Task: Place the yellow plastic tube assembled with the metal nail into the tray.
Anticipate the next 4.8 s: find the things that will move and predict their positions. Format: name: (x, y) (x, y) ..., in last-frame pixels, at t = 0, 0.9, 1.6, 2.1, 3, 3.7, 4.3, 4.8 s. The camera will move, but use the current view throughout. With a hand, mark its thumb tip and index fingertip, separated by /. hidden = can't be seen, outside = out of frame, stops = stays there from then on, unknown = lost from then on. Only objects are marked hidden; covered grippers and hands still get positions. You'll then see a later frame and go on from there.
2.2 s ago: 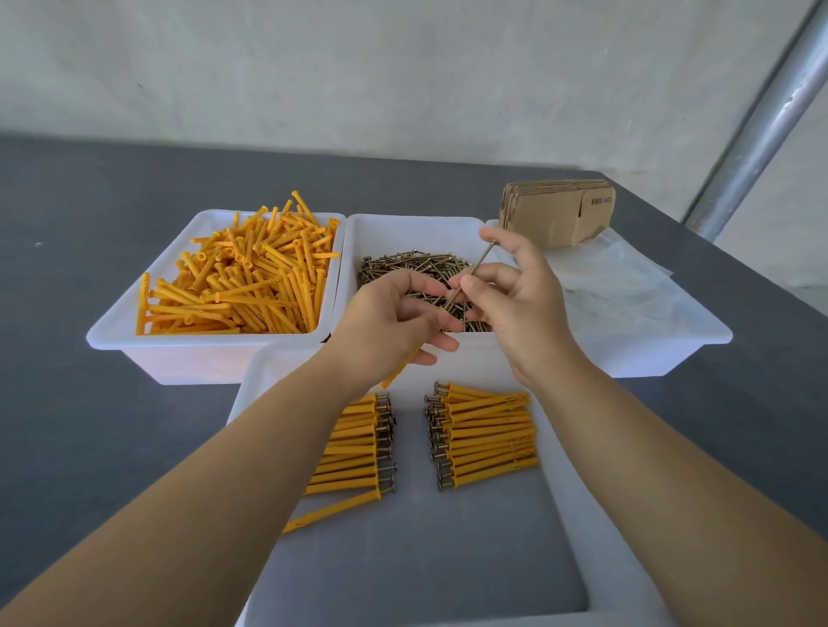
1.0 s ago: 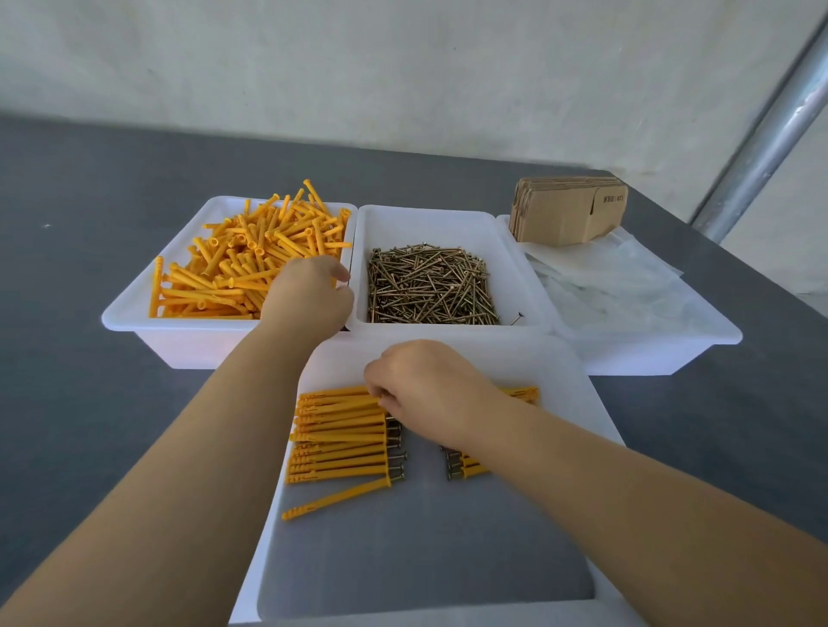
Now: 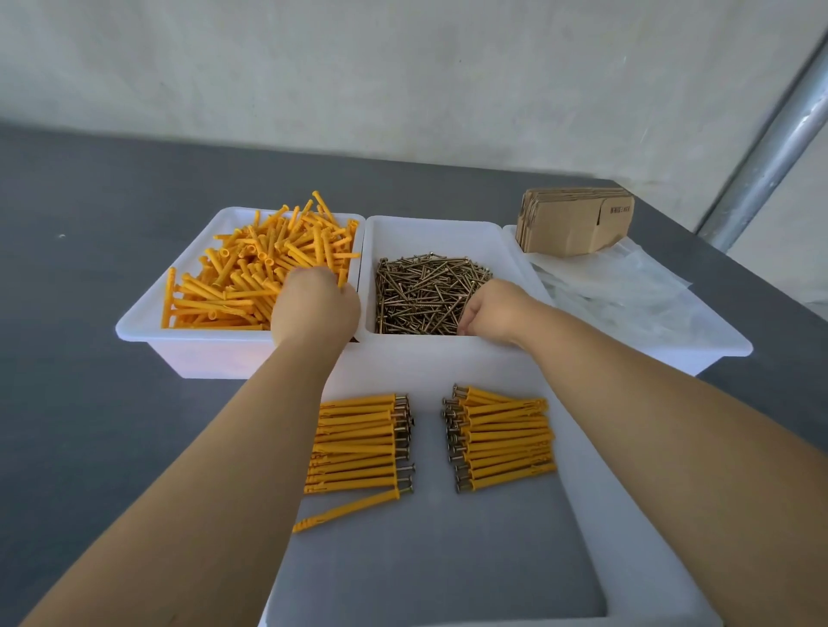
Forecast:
yellow plastic tube: hidden (437, 277) (451, 291) (448, 296) (435, 313) (427, 314) (349, 398) (358, 401)
metal nail: hidden (491, 296) (475, 290) (471, 296) (473, 311) (467, 305) hidden hidden
left hand: (336, 282)/(336, 294) (441, 300)/(414, 316) (447, 285)/(441, 306) (444, 287)/(435, 311) (452, 307)/(461, 316) (412, 280)/(422, 293) (329, 290)/(331, 274) (329, 306)/(324, 316)
right hand: (460, 329)/(461, 326) (504, 256)/(509, 263) (477, 290)/(468, 276) (475, 292)/(468, 281) (481, 311)/(453, 271) (462, 305)/(452, 299) (397, 386)/(388, 388) (461, 331)/(460, 305)

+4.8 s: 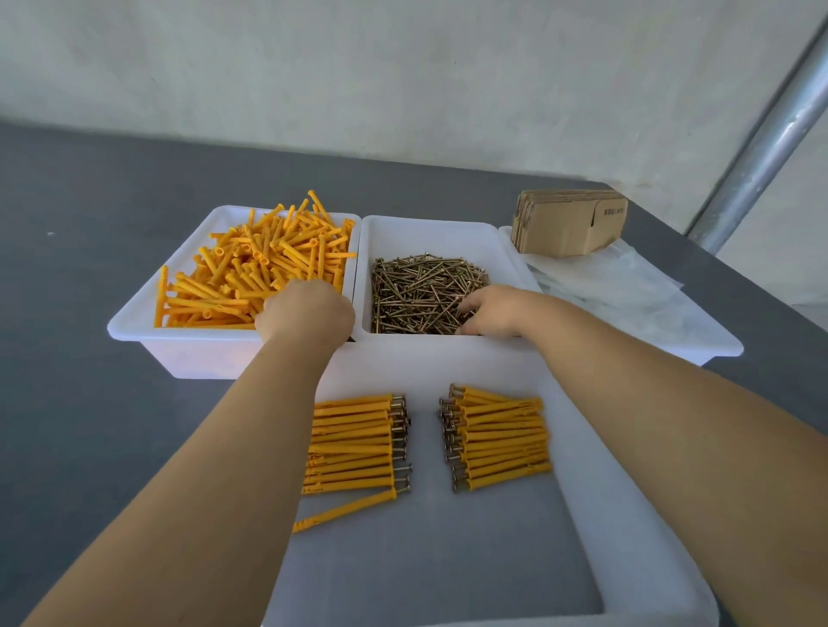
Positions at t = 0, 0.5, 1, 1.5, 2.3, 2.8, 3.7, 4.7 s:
yellow plastic tube: hidden (345, 253) (385, 275) (429, 300) (437, 303) (378, 361) (349, 398) (349, 398)
metal nail: hidden hidden hidden (463, 298) (463, 293) (433, 347) hidden hidden
left hand: (326, 304)/(321, 315) (325, 254)/(348, 231) (378, 232)/(385, 221) (449, 293)/(455, 295) (441, 309)/(446, 282) (381, 261)/(379, 265) (292, 254)/(252, 227) (365, 276)/(365, 269)
right hand: (458, 330)/(456, 304) (456, 325)/(456, 326) (512, 231)/(506, 234) (475, 289)/(469, 281) (453, 301)/(439, 268) (426, 349)/(407, 339) (417, 306)/(409, 296) (483, 310)/(472, 291)

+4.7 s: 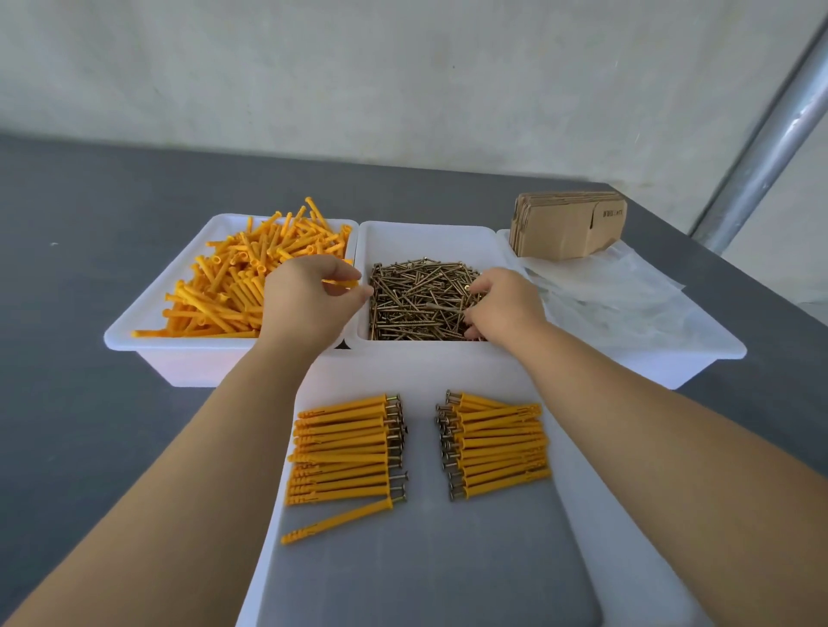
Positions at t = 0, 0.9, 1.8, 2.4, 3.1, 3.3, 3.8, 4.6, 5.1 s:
yellow plastic tube: (339, 282) (452, 322) (381, 378) (337, 412) (341, 444) stops
metal nail: hidden (481, 281) (424, 338) hidden hidden hidden hidden hidden hidden
yellow plastic tube: hidden hidden hidden hidden hidden (321, 279) (341, 257) (431, 321) (415, 331)
metal nail: hidden hidden hidden hidden hidden hidden (432, 269) (443, 325) (442, 328)
left hand: (359, 284)/(358, 277) (449, 324)/(449, 323) (423, 356)/(416, 322) (331, 272)/(326, 270) (307, 313)/(317, 297) (322, 285)/(320, 265) (336, 275)/(347, 230) (435, 329)/(434, 313) (426, 333)/(440, 323)
right hand: (479, 315)/(468, 296) (464, 299)/(469, 274) (428, 344)/(415, 326) (381, 394)/(374, 397) (446, 342)/(441, 315) (446, 343)/(437, 327) (445, 269)/(442, 269) (443, 322)/(432, 312) (440, 310)/(433, 265)

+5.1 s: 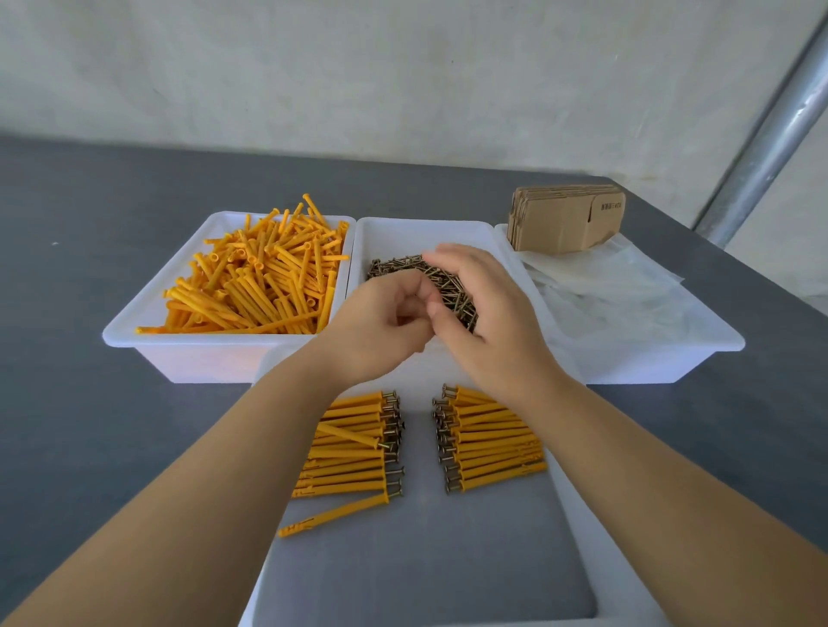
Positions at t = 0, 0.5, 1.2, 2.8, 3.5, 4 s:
yellow plastic tube: (410, 325) (394, 336) (338, 403) (345, 401) stops
yellow plastic tube: hidden hidden hidden hidden (344, 243) (425, 291)
metal nail: hidden hidden hidden hidden (531, 318) (441, 294)
left hand: (420, 327)/(435, 317) (406, 298)/(396, 291) (338, 268)/(339, 275) (289, 309)/(304, 301) (354, 245)/(360, 253) (430, 294)/(413, 305)
right hand: (434, 303)/(427, 258) (422, 329)/(418, 320) (337, 420)/(366, 391) (448, 335)/(457, 327) (535, 226)/(519, 256) (457, 297)/(436, 273)

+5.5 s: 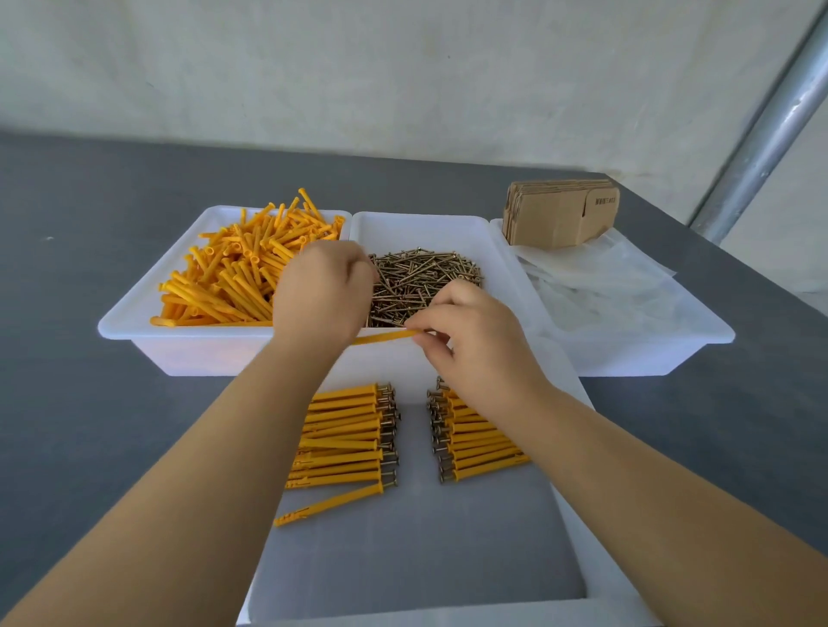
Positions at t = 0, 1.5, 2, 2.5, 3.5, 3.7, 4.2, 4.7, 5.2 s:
yellow plastic tube: (380, 337) (341, 384) (341, 384) (341, 384) (341, 384) (341, 384) (341, 384) (341, 384) hidden
metal nail: (428, 332) (385, 379) (385, 379) (385, 379) hidden hidden hidden hidden hidden
yellow plastic tube: hidden hidden (331, 256) (347, 245) (407, 259) (416, 280) (417, 283) (417, 285) (341, 388)
metal nail: hidden hidden hidden hidden (444, 256) (440, 279) (437, 282) (439, 282) (395, 379)
left hand: (346, 263)/(370, 276) (299, 291)/(310, 289) (336, 250)/(356, 242) (331, 256)/(352, 228) (395, 259)/(409, 250) (407, 277)/(422, 266) (406, 280)/(415, 283) (407, 280)/(412, 288) (286, 240)/(306, 245)
right hand: (418, 331)/(406, 316) (453, 307)/(453, 312) (439, 290)/(438, 288) (459, 318)/(453, 315) (451, 269)/(437, 263) (440, 273)/(431, 262) (438, 280)/(429, 272) (436, 282)/(432, 256) (390, 377)/(383, 376)

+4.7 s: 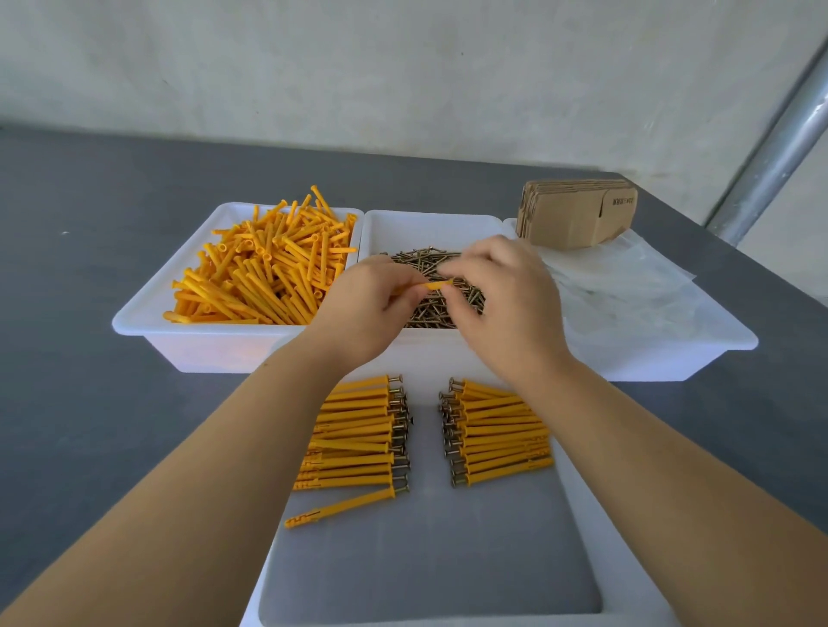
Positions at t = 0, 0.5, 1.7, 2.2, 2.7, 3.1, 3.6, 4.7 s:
yellow plastic tube: (431, 286) (352, 389) stops
metal nail: (453, 283) (407, 381) (395, 382) (395, 382) (395, 382) hidden hidden hidden
yellow plastic tube: hidden hidden hidden hidden hidden (392, 307) (418, 287) hidden
metal nail: hidden hidden hidden (475, 282) (467, 290) (466, 291) (458, 294) (475, 284)
left hand: (421, 281)/(426, 289) (299, 238)/(320, 244) unknown
right hand: (451, 283)/(447, 257) (402, 379)/(395, 378) (459, 330)/(459, 322) (484, 277)/(475, 277) (468, 287)/(476, 238) (464, 291)/(469, 238) (461, 294)/(449, 277) (515, 258)/(512, 252)

